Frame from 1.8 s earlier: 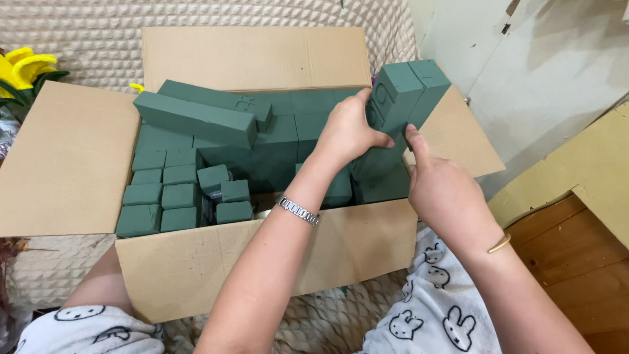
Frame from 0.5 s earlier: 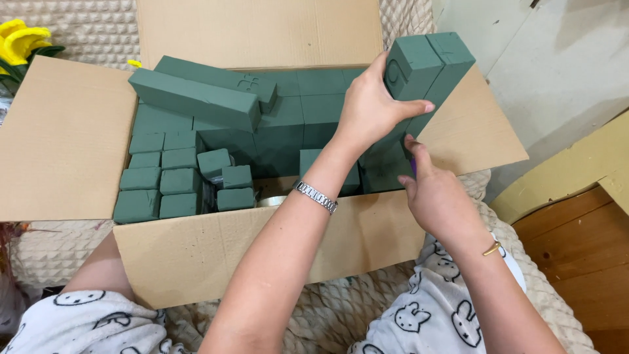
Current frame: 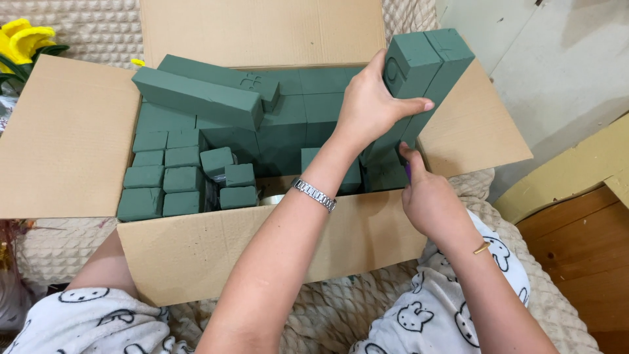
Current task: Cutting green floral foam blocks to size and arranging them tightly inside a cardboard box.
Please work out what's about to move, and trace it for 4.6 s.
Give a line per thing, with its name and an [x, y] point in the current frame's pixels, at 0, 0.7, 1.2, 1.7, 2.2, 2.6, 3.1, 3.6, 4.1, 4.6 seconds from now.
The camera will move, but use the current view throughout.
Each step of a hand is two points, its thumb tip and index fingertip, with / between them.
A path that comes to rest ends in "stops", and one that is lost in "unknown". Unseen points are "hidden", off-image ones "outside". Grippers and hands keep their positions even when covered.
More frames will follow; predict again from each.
purple-handled knife: [407, 169] [398, 171] [408, 138] [404, 162] [356, 166] [357, 171] [356, 171] [350, 182] [354, 172] [360, 169]
narrow green foam block embossed 'blooms': [413, 96] [414, 92] [390, 76] [353, 78] [296, 112] [297, 110] [297, 112] [295, 110] [298, 104] [287, 91]
left hand: [432, 103]/[387, 52] [431, 97]/[400, 49] [408, 28]/[387, 18] [343, 35]/[331, 39] [282, 73]/[263, 92] [285, 73]/[265, 93] [285, 74]/[263, 92] [291, 68]/[265, 77] [302, 67]/[272, 73] [256, 51]/[255, 57]
right hand: [413, 186]/[403, 149] [407, 195]/[397, 154] [433, 184]/[413, 140] [402, 187]/[420, 147] [362, 184]/[375, 188] [358, 186]/[368, 191] [361, 184]/[368, 190] [350, 196]/[359, 199] [357, 184]/[367, 194] [363, 187]/[375, 190]

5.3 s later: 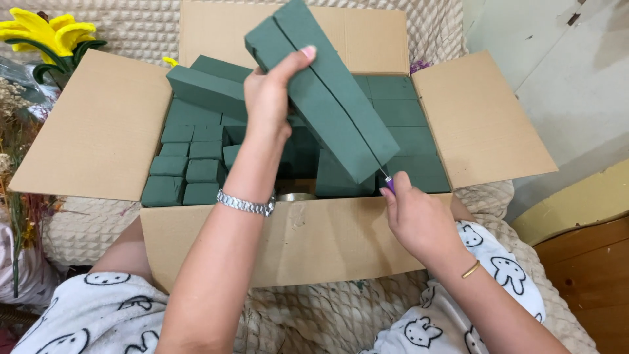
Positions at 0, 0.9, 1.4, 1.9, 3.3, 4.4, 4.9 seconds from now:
purple-handled knife: [386, 176] [388, 185] [388, 183] [389, 184] outside [455, 16] [590, 29]
narrow green foam block embossed 'blooms': [324, 93] [326, 83] [236, 54] [240, 65] stops
green floral foam block: [342, 179] [342, 179] [342, 179] [342, 179] [470, 65] [454, 102] [467, 104]
left hand: [311, 52]/[297, 53] [292, 30]/[286, 43] [207, 14]/[174, 50] [221, 37]/[165, 22] [294, 171]/[281, 148] [453, 116]/[389, 37] [458, 117]/[412, 29]
right hand: [388, 192]/[401, 200] [388, 199]/[401, 202] [396, 214]/[403, 217] [393, 215]/[398, 220] [514, 51]/outside [482, 110]/[481, 19] [610, 79]/[580, 84]

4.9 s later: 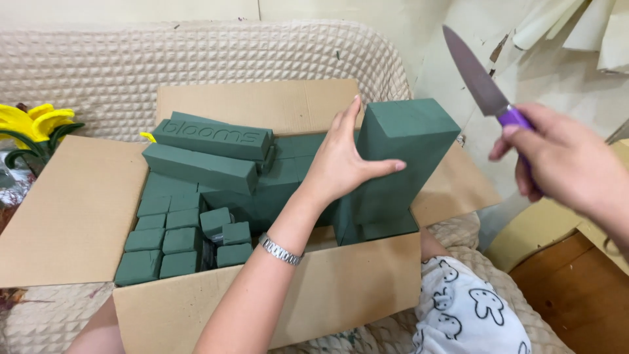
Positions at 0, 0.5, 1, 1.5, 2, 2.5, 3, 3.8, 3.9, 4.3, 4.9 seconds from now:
purple-handled knife: [486, 90] [439, 130] [431, 126] [428, 131] [427, 133] [434, 149] [443, 185] [440, 178] [440, 172] [439, 168] [446, 166]
green floral foam block: [403, 157] [405, 160] [402, 160] [402, 161] [402, 163] [409, 166] [419, 180] [415, 176] [414, 171] [410, 174] [417, 170]
left hand: [404, 164]/[356, 97] [406, 155]/[366, 104] [406, 159]/[365, 105] [404, 163]/[365, 108] [404, 166]/[366, 109] [407, 183]/[370, 120] [409, 219]/[379, 147] [406, 214]/[379, 140] [419, 213]/[381, 118] [415, 93]/[380, 86] [418, 192]/[404, 128]
right hand: [510, 126]/[492, 130] [452, 183]/[452, 137] [444, 185]/[446, 139] [441, 183]/[439, 148] [444, 186]/[442, 148] [451, 210]/[448, 164] [455, 265]/[458, 210] [453, 257]/[456, 203] [455, 246]/[455, 195] [456, 239]/[453, 188] [464, 229]/[460, 183]

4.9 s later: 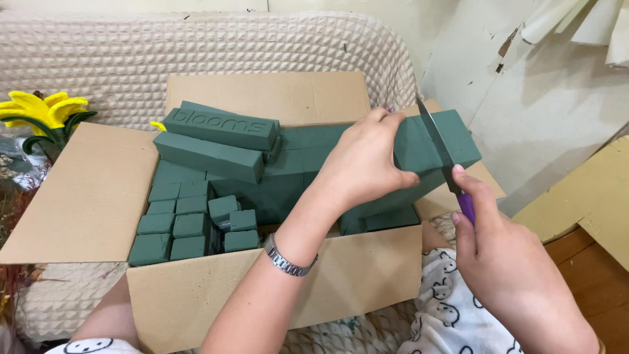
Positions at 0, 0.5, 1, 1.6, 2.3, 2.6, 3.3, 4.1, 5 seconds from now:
purple-handled knife: [445, 157] [435, 145] [420, 118] [423, 122] [423, 129] [423, 132] [421, 139] [427, 159] [428, 167]
green floral foam block: [418, 162] [412, 163] [398, 156] [400, 154] [401, 157] stops
left hand: [418, 182]/[406, 120] [412, 183]/[400, 121] [403, 54]/[360, 54] [406, 79]/[390, 88] [404, 85]/[385, 85] [402, 87]/[382, 87] [397, 90]/[388, 93] [401, 94]/[388, 104] [404, 104]/[397, 111]
right hand: [460, 218]/[459, 174] [451, 201]/[448, 161] [441, 162]/[433, 137] [446, 160]/[436, 135] [435, 173]/[455, 128] [429, 173]/[434, 171] [426, 174]/[433, 192] [425, 182]/[434, 198] [426, 185]/[435, 203]

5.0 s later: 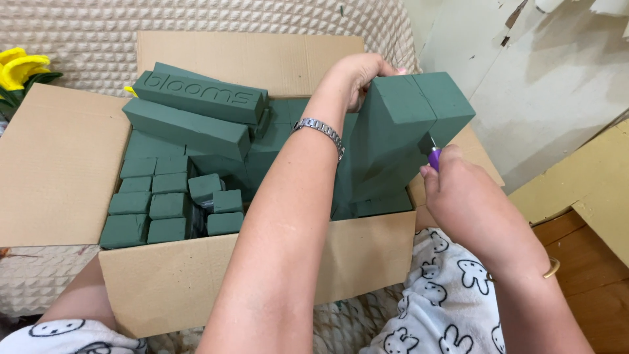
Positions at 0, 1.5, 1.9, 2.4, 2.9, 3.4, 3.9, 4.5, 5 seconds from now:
purple-handled knife: [432, 146] [430, 155] [432, 158] [431, 154] [441, 152] [431, 159] [417, 174] [405, 189] [392, 204]
green floral foam block: [405, 136] [413, 138] [418, 138] [416, 136] [416, 138] [418, 139] [414, 141] stops
left hand: [407, 74]/[398, 83] [452, 89]/[421, 74] [442, 137]/[424, 77] [436, 134]/[419, 75] [437, 136]/[420, 75] [440, 141]/[422, 79] [437, 143]/[420, 76] [439, 143]/[421, 78] [433, 142]/[417, 82]
right hand: [429, 166]/[437, 185] [429, 170]/[437, 185] [432, 174]/[439, 181] [432, 170]/[439, 178] [442, 166]/[462, 170] [436, 178]/[444, 181] [416, 190]/[426, 194] [406, 205]/[415, 200] [392, 216]/[402, 214]

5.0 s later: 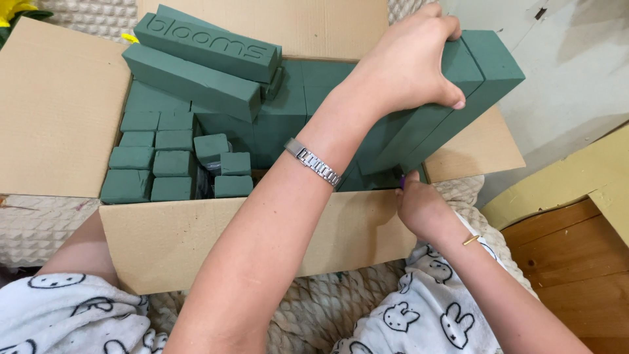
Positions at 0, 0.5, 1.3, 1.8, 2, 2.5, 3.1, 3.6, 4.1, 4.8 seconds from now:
purple-handled knife: [401, 179] [399, 180] [559, 21] outside outside [538, 30] [491, 62] [479, 65] [472, 72] [466, 78]
green floral foam block: [435, 108] [415, 108] [364, 108] [332, 73] [379, 84] [436, 95] [440, 102] [436, 103] [437, 106] [435, 111]
green floral foam half block: hidden [466, 90] [466, 90] [420, 28] [429, 7] [444, 8] stops
left hand: [462, 111]/[452, 41] [454, 100]/[449, 24] [403, 75]/[364, 30] [344, 73]/outside [385, 90]/outside [445, 94]/[417, 21] [452, 102]/[429, 46] [445, 109]/[414, 49] [444, 113]/[415, 53] [444, 119]/[419, 58]
right hand: [400, 190]/[411, 189] [398, 189]/[410, 195] [456, 70]/[577, 18] outside [421, 11]/outside [541, 86]/[539, 38] [496, 119]/[505, 140] [483, 127]/[492, 143] [477, 134]/[488, 144] [472, 144]/[480, 147]

